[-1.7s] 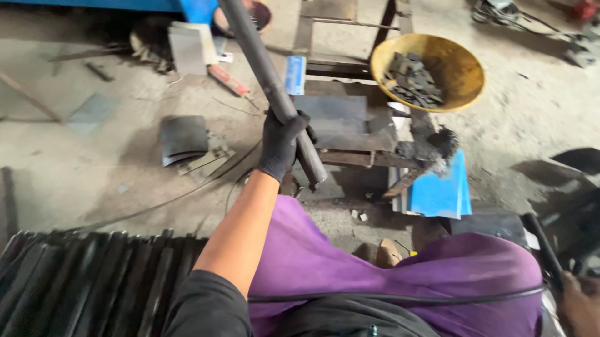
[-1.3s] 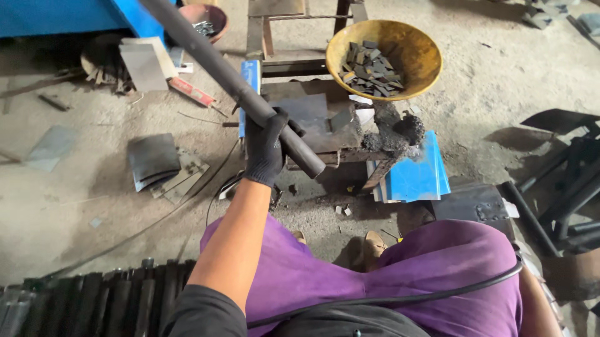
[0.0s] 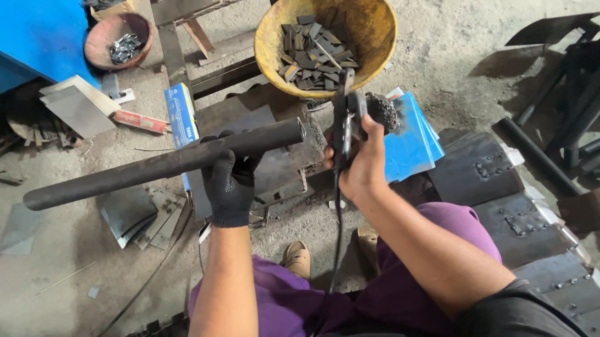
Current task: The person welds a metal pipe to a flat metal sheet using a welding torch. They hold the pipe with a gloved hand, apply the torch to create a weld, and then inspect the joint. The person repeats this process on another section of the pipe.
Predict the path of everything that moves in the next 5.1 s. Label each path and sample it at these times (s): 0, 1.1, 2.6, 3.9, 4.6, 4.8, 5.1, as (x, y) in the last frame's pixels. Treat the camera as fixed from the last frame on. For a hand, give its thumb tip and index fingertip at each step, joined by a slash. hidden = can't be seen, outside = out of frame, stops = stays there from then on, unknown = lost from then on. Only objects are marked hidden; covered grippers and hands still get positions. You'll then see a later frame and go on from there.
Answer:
dark metal pipe with capped end: (169, 164) (156, 151) (184, 140) stops
black welding torch (electrode holder) with cable: (347, 122) (354, 135) (347, 139) (339, 142) (334, 144) stops
left hand: (230, 154)/(214, 137) (248, 144)/(236, 139) (253, 141)/(241, 135) (255, 140)/(242, 133) stops
right hand: (355, 120)/(330, 130) (347, 169)/(361, 122) (339, 171)/(353, 126) (332, 178)/(345, 130) (327, 182)/(339, 133) (329, 180)/(336, 133) (327, 179)/(333, 136)

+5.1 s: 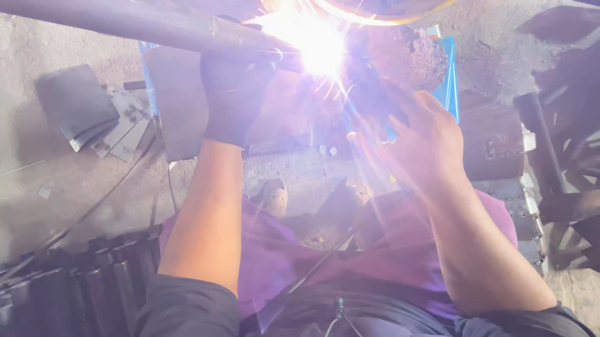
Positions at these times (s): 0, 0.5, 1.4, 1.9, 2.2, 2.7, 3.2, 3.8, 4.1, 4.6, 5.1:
dark metal pipe with capped end: (178, 28) (176, 30) (174, 25) (175, 28) (176, 27) (175, 29) (178, 30) (189, 35) stops
black welding torch (electrode holder) with cable: (378, 90) (377, 87) (375, 92) (374, 94) (373, 95) (372, 97) (404, 66) (350, 136) (335, 143) (333, 135) (338, 133)
left hand: (275, 60)/(257, 37) (273, 56)/(257, 40) (268, 56)/(254, 42) (274, 52)/(265, 34) (269, 55)/(255, 44) (267, 54)/(266, 55) (272, 58)/(257, 45) (242, 49)/(193, 26) (245, 54)/(197, 31) (242, 55)/(195, 27) (246, 55)/(201, 31)
right hand: (356, 132)/(381, 80) (356, 136)/(389, 74) (354, 137)/(385, 78) (355, 136)/(382, 78) (357, 137)/(388, 75) (356, 136)/(383, 79) (405, 91)/(413, 60) (362, 158)/(362, 126) (345, 159)/(341, 132) (341, 151)/(337, 124) (345, 147)/(344, 121)

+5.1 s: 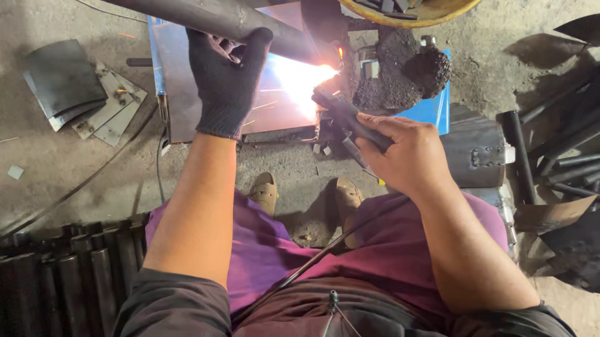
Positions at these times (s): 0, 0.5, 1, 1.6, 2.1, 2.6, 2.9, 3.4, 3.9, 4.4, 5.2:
dark metal pipe with capped end: (210, 13) (208, 13) (208, 23) (238, 11) (234, 12) (174, 15) (165, 13) (165, 10) (163, 4) (167, 7) (182, 14)
flat square metal sheet: (241, 77) (241, 77) (238, 79) (169, 24) (281, 3) (287, 17) (285, 16) (289, 13) (287, 9) (291, 12) (303, 17)
black welding torch (electrode holder) with cable: (354, 126) (353, 123) (479, 75) (385, 86) (345, 108) (339, 111) (340, 111) (343, 117) (339, 117) (336, 115) (410, 100)
left hand: (267, 37)/(223, 6) (264, 37)/(220, 6) (254, 23)/(210, 7) (290, 15)/(271, 12) (280, 15)/outside (246, 29)/(224, 7) (238, 25)/(212, 1) (239, 28)/outside (239, 30)/outside (240, 25)/outside (248, 48)/(227, 13)
right hand: (361, 141)/(362, 115) (361, 139)/(363, 114) (477, 88)/(476, 51) (365, 127)/(400, 68) (331, 146)/(354, 91) (327, 149)/(348, 91) (330, 143)/(350, 96) (326, 148)/(349, 94) (328, 152)/(350, 100) (323, 150)/(348, 100) (416, 129)/(415, 86)

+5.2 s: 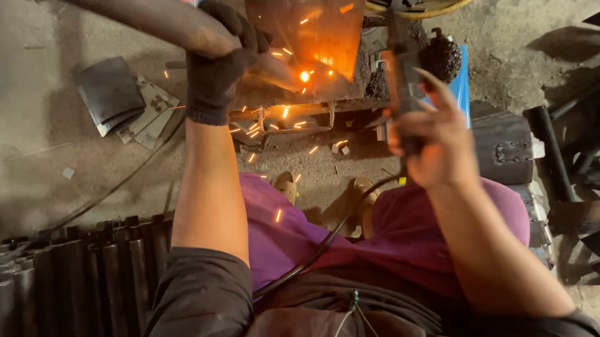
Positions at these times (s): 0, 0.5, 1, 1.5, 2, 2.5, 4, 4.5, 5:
dark metal pipe with capped end: (199, 33) (163, 42) (243, 91) (373, 139) (340, 171) (333, 174) (339, 158) (342, 147) (338, 152)
flat square metal sheet: (305, 28) (367, 23) (430, 124) (361, 172) (327, 144) stops
black welding torch (electrode holder) with cable: (403, 94) (592, 208) (574, 236) stops
left hand: (256, 58)/(236, 29) (226, 38)/(180, 10) (323, 111)/(295, 94) (365, 145)/(368, 134) (342, 163)/(343, 166) (334, 165)/(339, 165) (358, 188)/(346, 187) (355, 146)/(355, 159) (357, 175)/(348, 179)
right hand: (415, 121)/(413, 82) outside/(583, 197) (559, 211)/(558, 222) (481, 111)/(477, 121) (425, 115)/(429, 122) (427, 109)/(430, 115) (398, 108)/(405, 110) (417, 101)/(421, 105) (413, 101)/(419, 105)

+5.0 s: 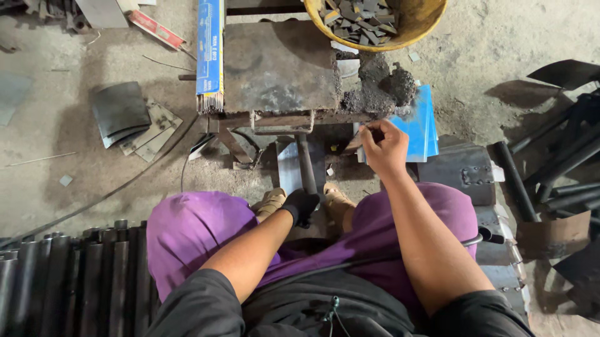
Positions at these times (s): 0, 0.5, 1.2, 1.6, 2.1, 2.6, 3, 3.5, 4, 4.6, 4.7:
dark metal pipe with capped end: (307, 176) (306, 172) (310, 181) (310, 178) (311, 178) (311, 178) (302, 175) (272, 125) (311, 46) (288, 4) (293, 1)
flat square metal sheet: (301, 167) (297, 166) (303, 171) (303, 172) (305, 171) (305, 171) (307, 179) (338, 194) (395, 237) (299, 118) (298, 119)
left hand: (323, 197)/(316, 202) (324, 219)/(333, 190) (321, 228)/(333, 217) (332, 231)/(340, 217) (293, 177)/(278, 148) (296, 199)/(307, 168) (308, 182)/(314, 177) (297, 104)/(279, 91) (314, 20)/outside (299, 54)/outside (298, 49)/outside
right hand: (364, 128)/(369, 131) (363, 130)/(368, 131) (365, 131)/(371, 132) (370, 131)/(375, 132) (377, 130)/(382, 133) (382, 130)/(387, 134) (394, 134)/(400, 136) (457, 122)/(453, 128) (474, 126)/(470, 129) (454, 127)/(453, 128) (450, 127)/(449, 129)

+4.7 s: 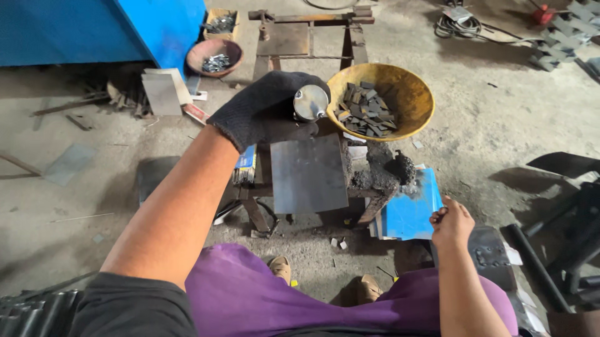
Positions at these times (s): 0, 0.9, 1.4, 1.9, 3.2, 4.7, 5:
dark metal pipe with capped end: (306, 105) (297, 118) stops
black welding torch (electrode holder) with cable: hidden hidden hidden hidden hidden (382, 178) (346, 150)
small rectangular metal piece: hidden hidden hidden hidden (316, 196) (296, 176) hidden
left hand: (309, 132)/(326, 100) (282, 165)/(280, 160) (287, 166)/(284, 161) (301, 176)/(298, 168) (314, 204)/(316, 203) (297, 183)/(295, 181) (300, 158)/(293, 157)
right hand: (446, 199)/(445, 200) (375, 134)/(378, 124) (379, 130)/(380, 118) (378, 113)/(375, 106) (494, 309)/(474, 311) (385, 169)/(381, 173) (357, 144)/(346, 154)

